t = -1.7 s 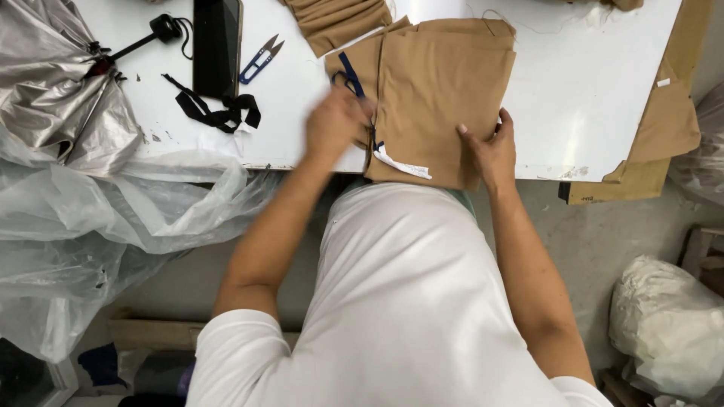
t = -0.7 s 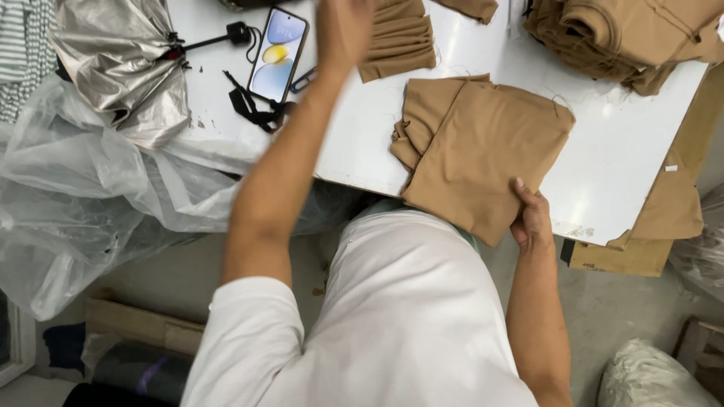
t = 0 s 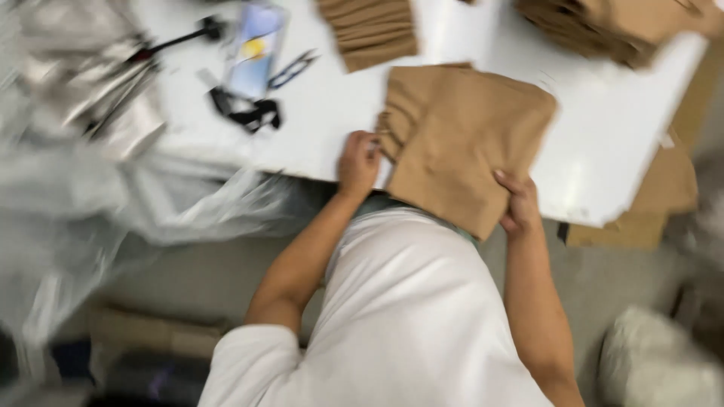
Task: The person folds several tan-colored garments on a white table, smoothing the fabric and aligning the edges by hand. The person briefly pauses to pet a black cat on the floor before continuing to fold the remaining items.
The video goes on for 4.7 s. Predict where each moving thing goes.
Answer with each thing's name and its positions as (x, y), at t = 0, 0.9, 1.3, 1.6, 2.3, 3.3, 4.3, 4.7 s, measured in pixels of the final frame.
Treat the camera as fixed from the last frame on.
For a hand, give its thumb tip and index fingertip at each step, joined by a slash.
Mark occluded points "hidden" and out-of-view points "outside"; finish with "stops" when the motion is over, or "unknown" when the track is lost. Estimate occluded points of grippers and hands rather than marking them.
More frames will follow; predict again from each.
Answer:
tan garment: (464, 145) outside (711, 186) outside (601, 152) (598, 149) (558, 155) (607, 187)
tan fabric strips: hidden hidden hidden hidden hidden (657, 215) (459, 175) (515, 157)
left hand: (377, 147)/(376, 138) (606, 176)/(608, 141) (601, 173)/(615, 141) (597, 174)/(615, 142) (540, 169)/(514, 143) (566, 174)/(555, 144) (462, 165)/(457, 158) (524, 145)/(516, 137)
right hand: (494, 170)/(501, 156) outside (721, 204)/(704, 196) outside (612, 187)/(604, 170) (657, 224)/(661, 224) (559, 166)/(564, 162) outside

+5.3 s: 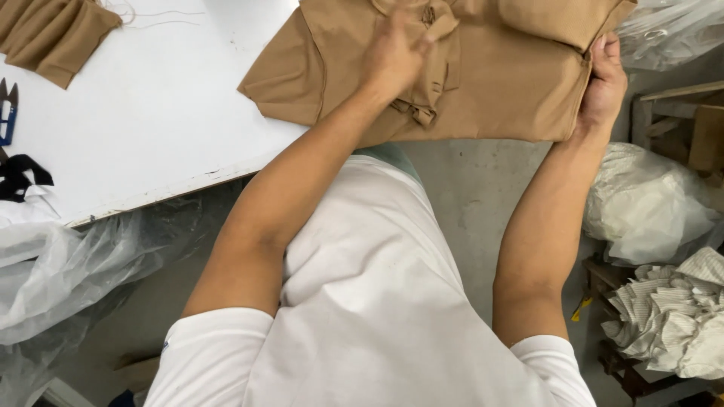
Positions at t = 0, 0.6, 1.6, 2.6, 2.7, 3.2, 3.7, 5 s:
tan garment: (475, 79) (482, 94) (492, 94) (467, 100) (465, 101) (468, 88) (452, 92) (458, 80)
tan fabric strips: (432, 57) (437, 90) (452, 69) (415, 73) (411, 75) (423, 71) (410, 71) (426, 63)
left hand: (432, 37)/(406, 7) (490, 30)/(478, 46) (444, 73)/(431, 43) (397, 71)/(388, 60) (392, 61)/(379, 55) (466, 107)/(458, 96) (413, 59)/(410, 57) (386, 108)/(376, 81)
right hand: (601, 38)/(597, 42) (588, 42)/(582, 46) (589, 45)/(582, 49) (588, 52)/(586, 50) (585, 52)/(582, 49) (579, 52)/(573, 51) (589, 40)/(584, 46) (592, 42)/(586, 46)

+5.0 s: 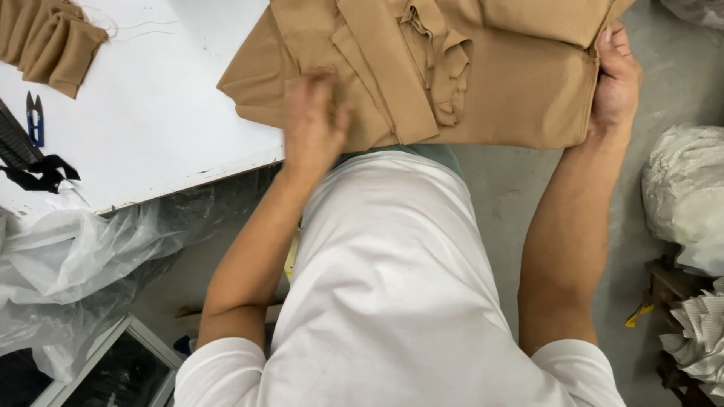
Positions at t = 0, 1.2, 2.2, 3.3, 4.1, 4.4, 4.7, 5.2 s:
tan garment: (441, 77) (446, 82) (442, 85) (438, 81) (360, 83) (336, 82) (352, 76) (347, 80)
left hand: (349, 114)/(339, 85) (291, 73)/(284, 74) (393, 110)/(375, 98) (346, 87)/(338, 88) (263, 103)/(239, 84) (224, 114)/(210, 106) (221, 121)/(209, 111) (215, 123)/(205, 114)
right hand: (604, 30)/(599, 34) (597, 34)/(590, 32) (599, 32)/(601, 37) (582, 40)/(585, 42) (497, 47)/(504, 52) (428, 48)/(439, 17) outside (463, 2)/(471, 5)

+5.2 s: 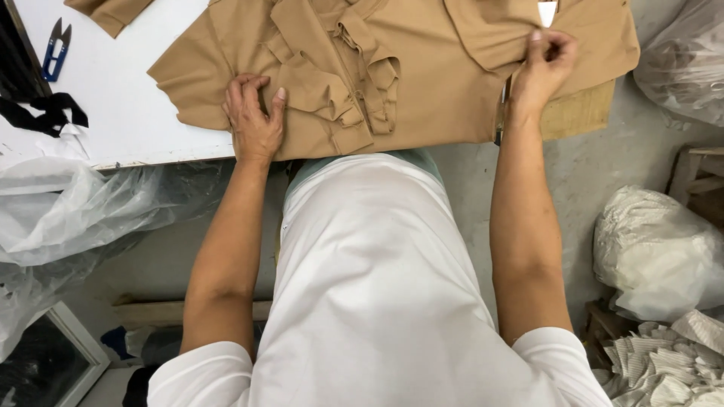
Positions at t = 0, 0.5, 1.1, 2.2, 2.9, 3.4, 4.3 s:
tan garment: (390, 81) (381, 77) (375, 88) stops
left hand: (281, 90)/(267, 81) (280, 85)/(270, 79) (284, 87)/(278, 83) (421, 31)/(420, 7) (446, 30)/(438, 23) (467, 41)/(462, 41) (448, 52)/(450, 46)
right hand: (535, 32)/(541, 37) (557, 27)/(546, 27) (393, 94)/(401, 73) (547, 39)/(535, 52) (470, 83)/(470, 83) (502, 60)/(499, 55) (484, 56)/(484, 51)

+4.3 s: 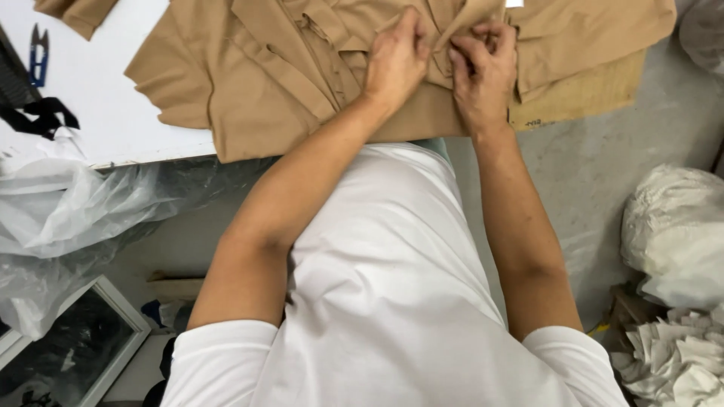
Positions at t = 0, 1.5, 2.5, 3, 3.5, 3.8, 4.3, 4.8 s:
small tan fabric scrap: hidden (390, 43) (417, 59) (365, 65) (312, 71) (280, 74) (191, 100) (58, 95)
left hand: (420, 42)/(421, 36) (360, 28)/(360, 27) (411, 51)/(414, 38) unknown
right hand: (457, 46)/(456, 40) (449, 66)/(459, 60) (446, 39)/(446, 50) (452, 30)/(454, 38) (455, 42)/(448, 27) (367, 113)/(361, 102) (327, 140)/(352, 72) (383, 121)/(394, 150)

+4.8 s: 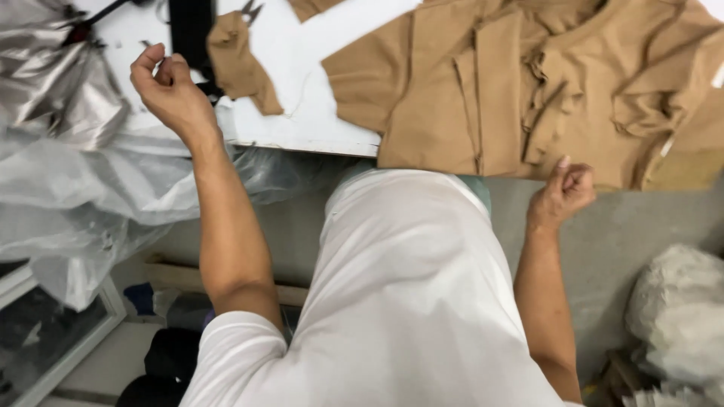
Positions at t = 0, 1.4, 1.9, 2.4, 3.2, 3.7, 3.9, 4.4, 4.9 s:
tan garment: (532, 96) (532, 96) (532, 96) (549, 113) (496, 93) (460, 83) (518, 110) outside outside
left hand: (172, 59)/(160, 49) (634, 88)/(628, 88) (627, 83)/(616, 63) (499, 68)/(487, 49) (413, 66)/(403, 38) (428, 80)/(387, 29) (471, 98)/(457, 54) (621, 96)/(624, 69) (619, 88)/(618, 66)
right hand: (569, 158)/(566, 187) (629, 142)/(668, 130) (628, 146)/(655, 141) (655, 118)/(687, 116) (519, 132)/(544, 93) (492, 104)/(517, 82) (540, 140)/(545, 119) outside outside

